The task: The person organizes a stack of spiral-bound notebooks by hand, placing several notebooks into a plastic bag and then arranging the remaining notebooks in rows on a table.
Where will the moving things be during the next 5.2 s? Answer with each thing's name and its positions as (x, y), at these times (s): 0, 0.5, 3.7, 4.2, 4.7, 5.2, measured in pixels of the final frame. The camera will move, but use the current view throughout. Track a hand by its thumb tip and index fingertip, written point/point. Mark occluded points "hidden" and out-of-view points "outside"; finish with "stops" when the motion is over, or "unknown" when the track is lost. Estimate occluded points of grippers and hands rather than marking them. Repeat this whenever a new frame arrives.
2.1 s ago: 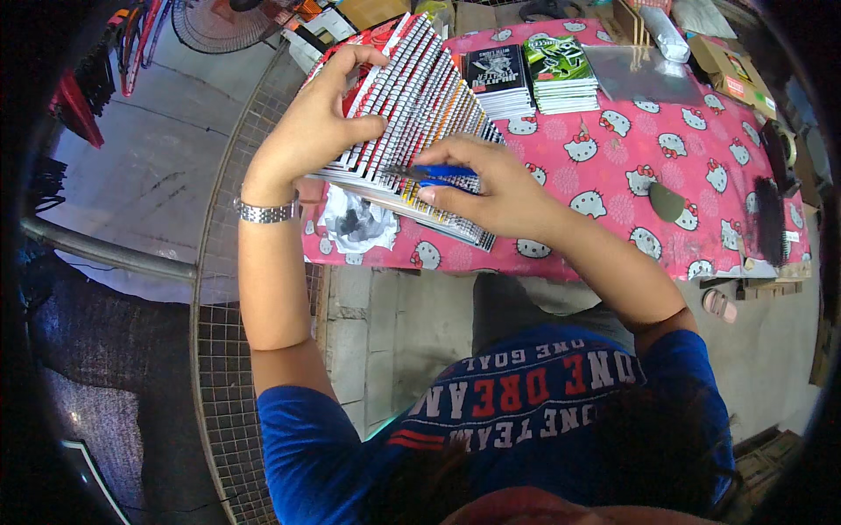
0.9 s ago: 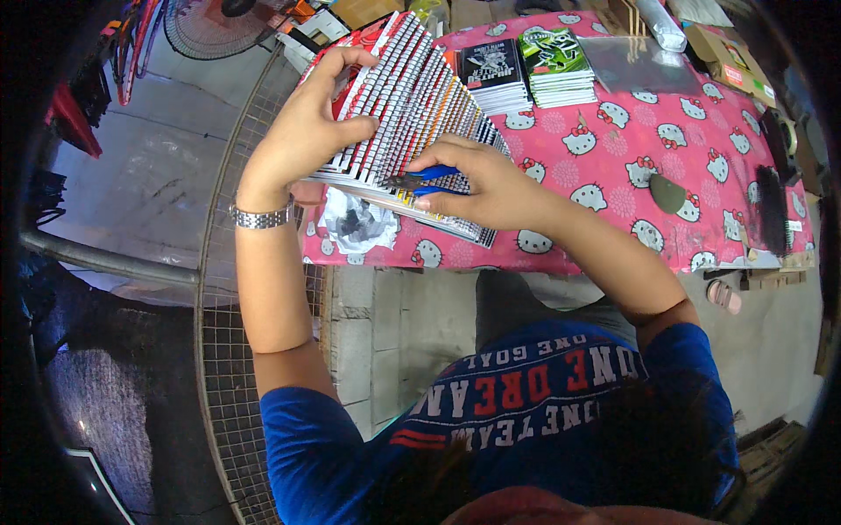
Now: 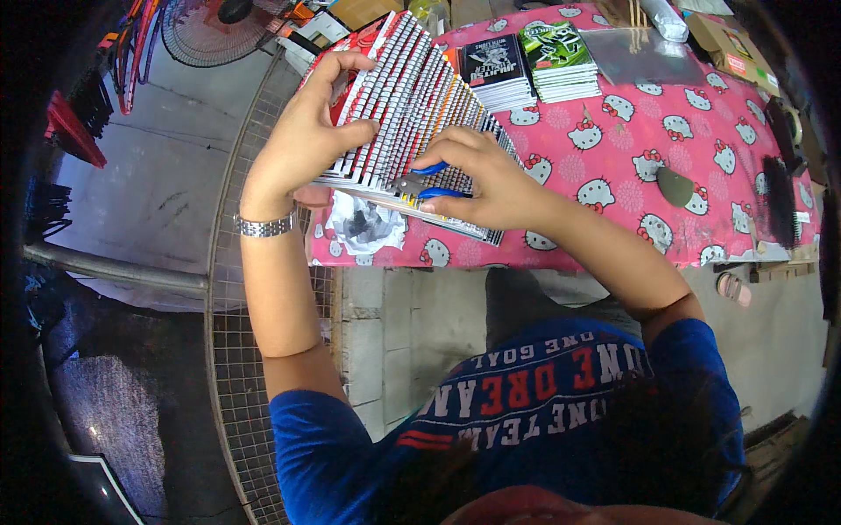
blue-handled cutting pliers: (423, 184) (430, 179) (454, 202) (460, 206) (469, 204) (476, 226)
right hand: (432, 210)/(424, 171) (436, 198)/(430, 179) (459, 217)/(454, 195) (464, 208)/(462, 194) (468, 221)/(466, 202) (468, 232)/(462, 218)

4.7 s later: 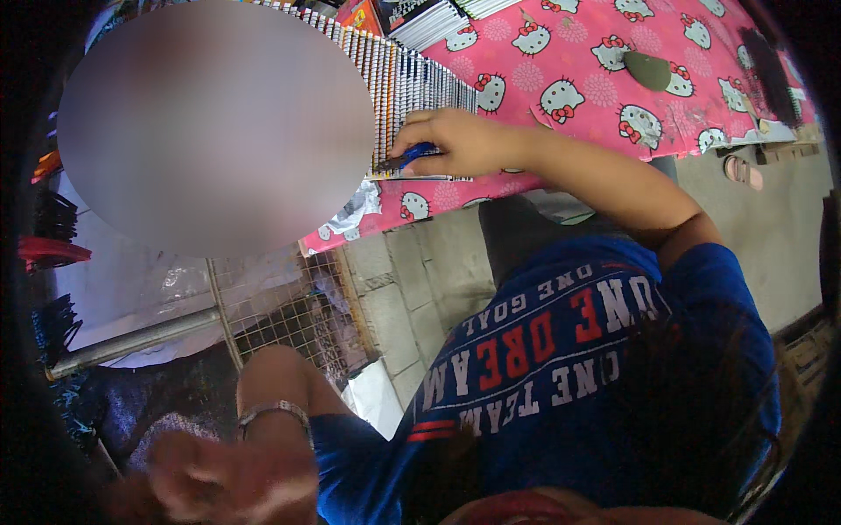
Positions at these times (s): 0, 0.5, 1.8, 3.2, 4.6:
blue-handled cutting pliers: (406, 157) (427, 176) (438, 176) (441, 173) (458, 181)
right hand: (410, 177)/(403, 157) (420, 185)/(410, 173) (430, 179)/(428, 173) (449, 185)/(432, 169) (453, 185)/(447, 178)

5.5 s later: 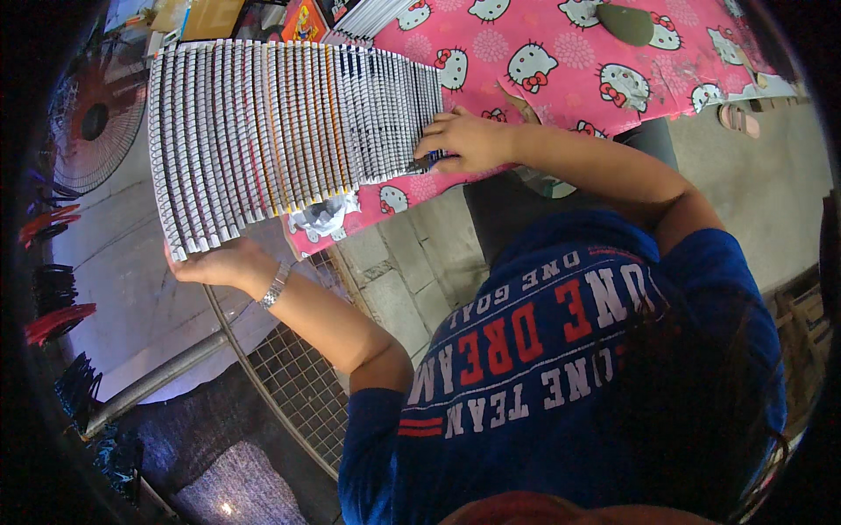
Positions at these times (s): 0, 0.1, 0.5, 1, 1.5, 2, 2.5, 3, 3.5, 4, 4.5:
blue-handled cutting pliers: (426, 161) (431, 158) (434, 165) (446, 160) (440, 157) (441, 158) (448, 159) (448, 158) (451, 156) stops
right hand: (441, 169)/(423, 158) (442, 169)/(424, 159) (436, 168)/(428, 159) (441, 166)/(433, 159) (452, 166)/(430, 156) (443, 163)/(433, 152) (455, 172)/(442, 159) (449, 166)/(445, 155) (454, 167)/(445, 156) (456, 164)/(451, 155) (463, 168)/(453, 154)

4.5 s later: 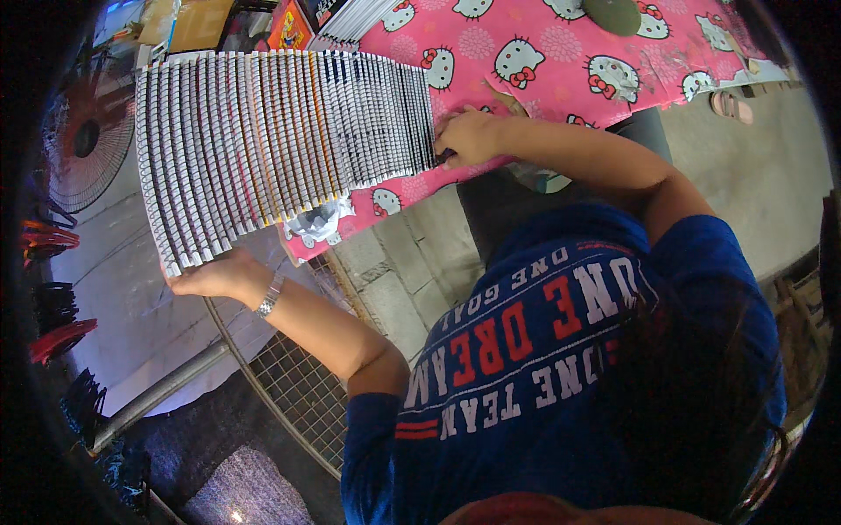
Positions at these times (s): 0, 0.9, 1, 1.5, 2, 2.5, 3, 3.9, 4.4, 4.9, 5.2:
blue-handled cutting pliers: (444, 156) (442, 155) (443, 156) (439, 158) (447, 157) (464, 147) (447, 162) hidden hidden hidden hidden
stack of red baseball spiral notebooks: (229, 146) (229, 146) (229, 146) (229, 146) (229, 146) (229, 146) (229, 146) (229, 146) (229, 158) (216, 160) (223, 148)
left hand: (170, 277)/(160, 238) (173, 278)/(164, 237) (172, 276)/(162, 234) (170, 278)/(161, 237) (170, 275)/(161, 231) (168, 270)/(162, 231) (168, 270)/(161, 234) (140, 267)/(151, 228) (154, 184)/(176, 162) (158, 191)/(179, 166) (160, 190)/(176, 167)
right hand: (453, 169)/(443, 155) (453, 169)/(446, 158) (453, 169)/(444, 155) (448, 168)/(442, 154) (456, 167)/(447, 152) (445, 162)/(451, 155) (459, 169)/(453, 153) (456, 130)/(452, 109) (169, 159)/(212, 126) (122, 161)/(161, 141) (155, 105)/(169, 124)

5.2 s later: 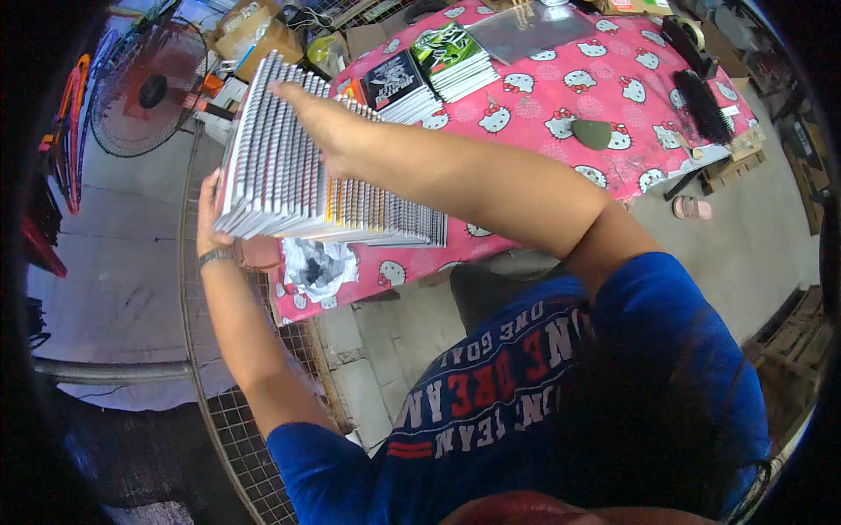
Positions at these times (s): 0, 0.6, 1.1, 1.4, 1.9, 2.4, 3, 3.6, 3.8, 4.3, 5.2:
stack of red baseball spiral notebooks: (250, 147) (249, 143) (243, 150) (250, 150) (242, 171) (225, 142) (522, 39) (555, 97) (560, 102) (566, 105) (558, 80)
stack of red baseball spiral notebooks: (294, 164) (292, 165) (288, 147) (298, 156) (295, 183) (267, 209) outside (551, 68) (555, 75) (560, 79) (552, 58)
left hand: (214, 174)/(234, 165) (218, 166)/(234, 164) (220, 162)/(242, 156) (224, 163)/(245, 157) (213, 174)/(241, 159) (175, 146)/(200, 133) (498, 70)/(455, 4) (540, 135)/(533, 115) (546, 139)/(539, 120) (552, 99)/(494, 45) (542, 100)/(526, 55)
right hand: (278, 92)/(268, 117) (251, 101)/(313, 109) (225, 92)/(294, 90) (239, 99)/(302, 90) (245, 145)/(313, 120) (237, 90)/(237, 97) (567, 40)/outside (591, 117)/(596, 57) (592, 119)/(595, 57) (596, 127)/(600, 68) (602, 73)/(585, 51)

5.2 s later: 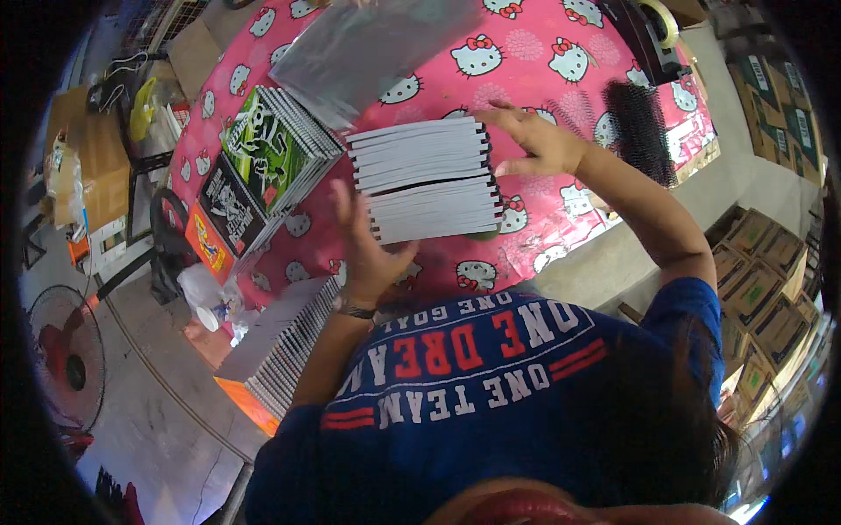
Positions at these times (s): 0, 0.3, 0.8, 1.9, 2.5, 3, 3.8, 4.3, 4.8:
stack of red baseball spiral notebooks: (432, 210) (435, 210) (452, 226) (366, 231) (370, 212) (357, 138) (364, 82) (351, 84) (339, 81)
stack of red baseball spiral notebooks: (420, 151) (416, 140) (418, 124) (358, 84) (353, 88) (353, 88) hidden hidden hidden
clear plastic bags: (368, 55) (368, 55) (368, 55) (368, 55) (301, 20) outside outside stops
left hand: (414, 231)/(380, 187) (409, 232)/(370, 193) (422, 237)/(408, 203) (320, 258)/(332, 238) (323, 252)/(331, 224) (314, 145)/(323, 107) (390, 53)/(395, 39) (324, 53)/(317, 42) (321, 38)/(317, 49)
right hand: (500, 174)/(474, 117) (489, 171)/(473, 108) (464, 152)/(460, 92) (362, 66)/(363, 47) outside outside (333, 122)/(355, 101) (379, 132)/(400, 133) (342, 114)/(378, 94)

